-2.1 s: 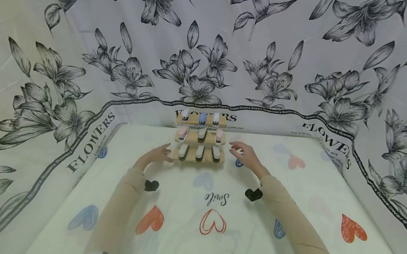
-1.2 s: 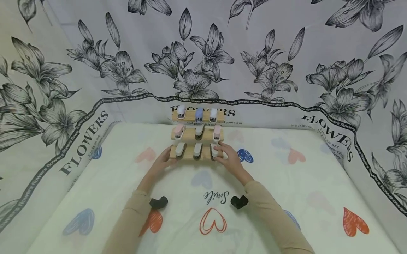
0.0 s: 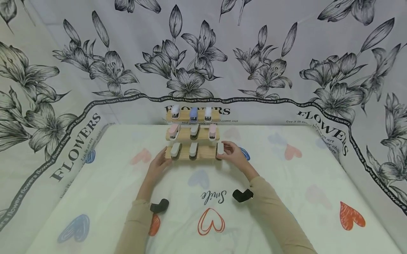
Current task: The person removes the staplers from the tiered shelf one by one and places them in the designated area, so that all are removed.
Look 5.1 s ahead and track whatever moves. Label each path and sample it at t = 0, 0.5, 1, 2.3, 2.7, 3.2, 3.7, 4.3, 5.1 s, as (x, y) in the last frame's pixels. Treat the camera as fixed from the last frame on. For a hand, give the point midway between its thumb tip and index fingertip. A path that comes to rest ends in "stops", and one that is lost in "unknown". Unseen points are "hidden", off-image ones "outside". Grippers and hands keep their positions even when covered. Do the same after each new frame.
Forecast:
gray mini stapler: (220, 150) (233, 146) (235, 150) stops
right hand: (215, 148) (229, 144) (232, 148) (236, 146) (229, 143) (205, 155) (196, 148) (188, 146) (191, 148)

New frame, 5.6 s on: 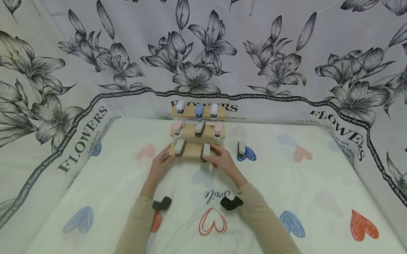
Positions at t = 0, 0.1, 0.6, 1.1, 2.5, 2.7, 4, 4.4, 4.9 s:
gray mini stapler: (206, 152) (207, 152) (213, 156) (218, 156) (258, 152) stops
right hand: (202, 149) (203, 151) (210, 155) (215, 155) (257, 149) (257, 150) stops

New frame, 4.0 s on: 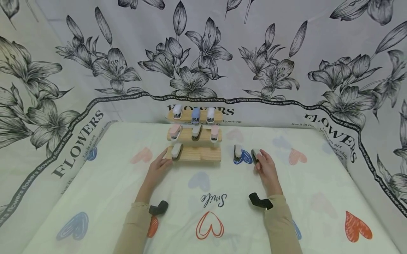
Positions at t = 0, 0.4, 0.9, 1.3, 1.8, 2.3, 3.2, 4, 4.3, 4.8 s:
gray mini stapler: (177, 151) (177, 151) (177, 151) (177, 151) (177, 151) (177, 151) (177, 151) (177, 150) (180, 152) (183, 156)
right hand: (257, 152) (255, 154) (255, 154) (255, 155) (242, 150) (201, 161) (175, 150) (173, 149) (175, 152) (180, 156)

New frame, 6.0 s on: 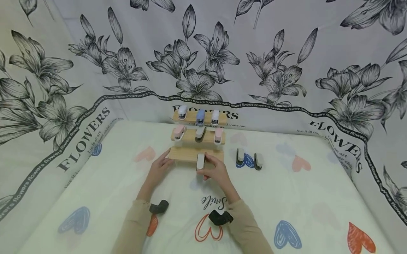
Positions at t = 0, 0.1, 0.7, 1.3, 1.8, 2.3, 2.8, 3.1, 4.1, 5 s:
gray mini stapler: (200, 162) (202, 162) (210, 163) (221, 161) (239, 159) (254, 157) (263, 158) (270, 159) (274, 164) (274, 163)
right hand: (197, 162) (198, 162) (206, 162) (217, 160) (236, 161) (252, 158) (260, 157) (267, 159) (272, 163) (272, 163)

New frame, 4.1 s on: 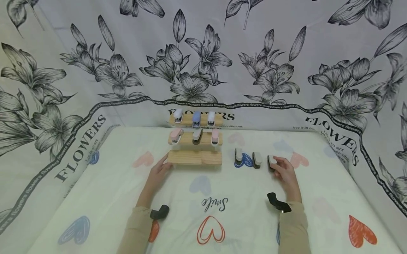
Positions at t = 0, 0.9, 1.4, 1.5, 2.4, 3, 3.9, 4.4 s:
pink mini stapler: (215, 137) (215, 137) (215, 137) (215, 137) (215, 137) (215, 136) (225, 151) (234, 169)
right hand: (269, 161) (269, 161) (274, 152) (270, 149) (221, 141) (211, 133) (221, 151) (230, 166)

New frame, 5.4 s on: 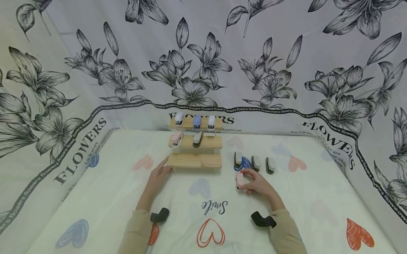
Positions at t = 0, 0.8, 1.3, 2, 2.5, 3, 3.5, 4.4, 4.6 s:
gray mini stapler: (197, 139) (197, 139) (197, 139) (197, 138) (199, 140) (212, 147) (235, 163) (258, 184) (259, 185)
right hand: (235, 180) (234, 173) (215, 150) (194, 137) (195, 139) (208, 147) (228, 165) (252, 184) (253, 187)

